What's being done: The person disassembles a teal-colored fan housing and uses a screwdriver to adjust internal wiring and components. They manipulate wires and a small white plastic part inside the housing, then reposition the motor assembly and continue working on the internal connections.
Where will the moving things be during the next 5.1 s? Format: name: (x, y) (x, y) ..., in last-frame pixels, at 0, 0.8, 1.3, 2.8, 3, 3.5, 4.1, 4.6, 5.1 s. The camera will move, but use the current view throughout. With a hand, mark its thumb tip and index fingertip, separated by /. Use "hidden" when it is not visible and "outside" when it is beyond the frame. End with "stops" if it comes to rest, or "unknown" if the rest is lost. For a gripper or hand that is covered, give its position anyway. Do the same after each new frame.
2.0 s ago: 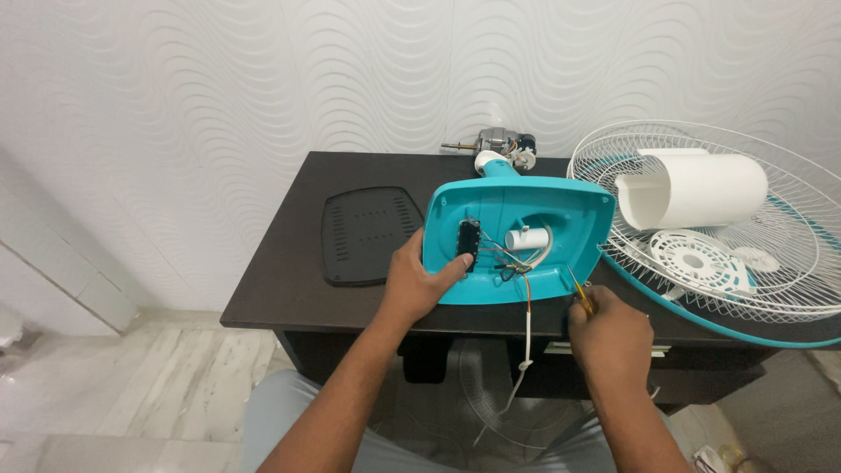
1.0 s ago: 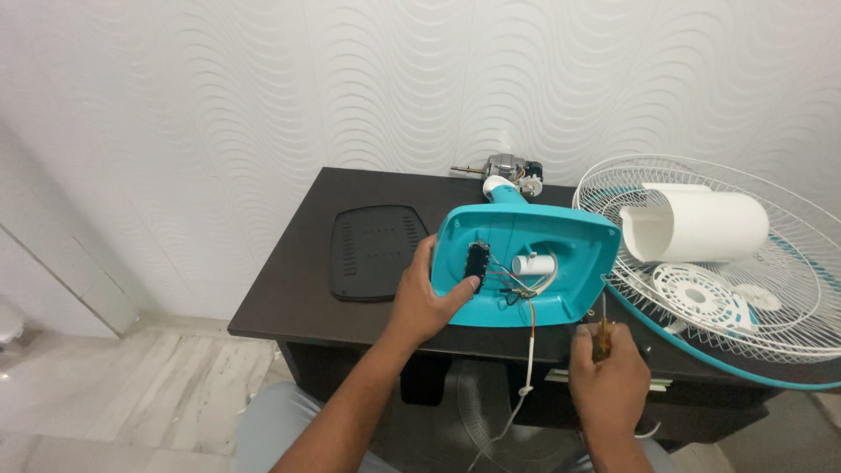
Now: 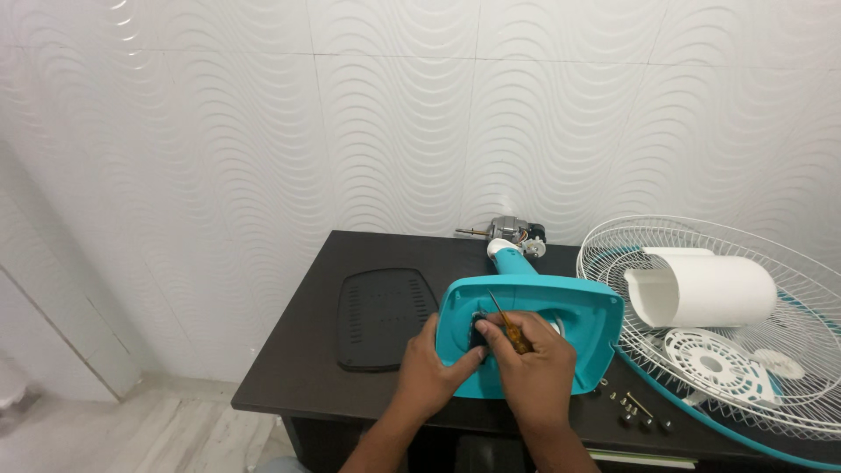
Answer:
yellow-handled screwdriver: (510, 328) (504, 315) (505, 311) (520, 324) (504, 328) (502, 329) (502, 327) (505, 330) (506, 323)

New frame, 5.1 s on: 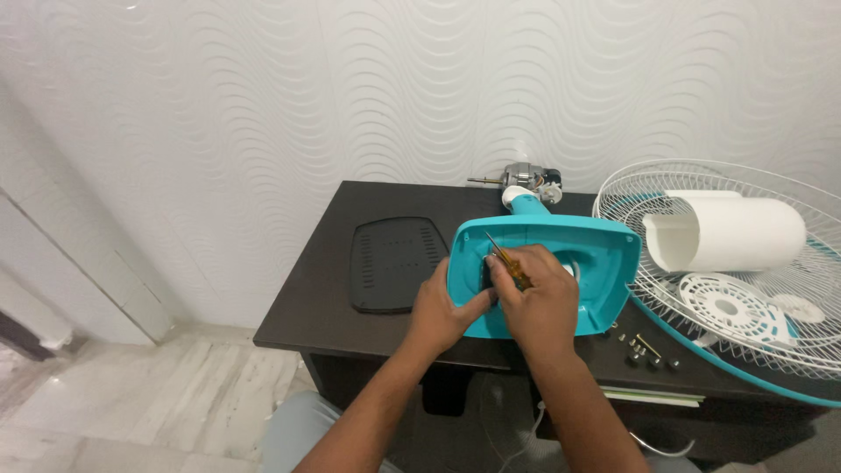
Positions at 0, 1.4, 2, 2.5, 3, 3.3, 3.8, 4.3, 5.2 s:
yellow-handled screwdriver: (509, 263) (497, 272) (503, 268) (521, 290) (527, 294) (525, 294) (526, 296) stops
left hand: (492, 294)/(473, 269) (489, 275)/(458, 236) (492, 284)/(457, 236) stops
right hand: (491, 262)/(496, 252) (483, 269)/(490, 258) (487, 269)/(497, 262) (507, 292)/(524, 274) (523, 313)/(532, 283) (524, 311)/(529, 279) (520, 312)/(529, 281) (517, 297)/(536, 302) (517, 290)/(539, 277)

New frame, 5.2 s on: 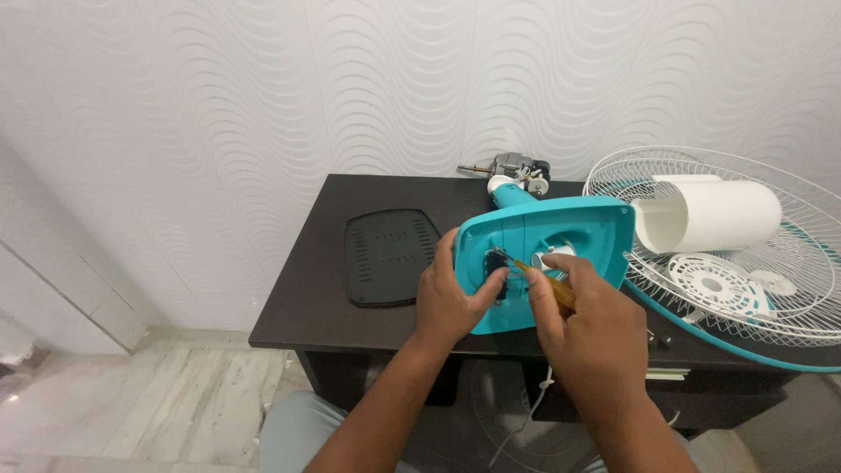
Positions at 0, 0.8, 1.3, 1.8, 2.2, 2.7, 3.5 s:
right hand: (529, 275)/(549, 262) (522, 283)/(545, 259) (538, 273)/(561, 293) (530, 280)/(540, 266) (532, 283)/(544, 264) (521, 283)/(544, 258) (527, 287)/(549, 278)

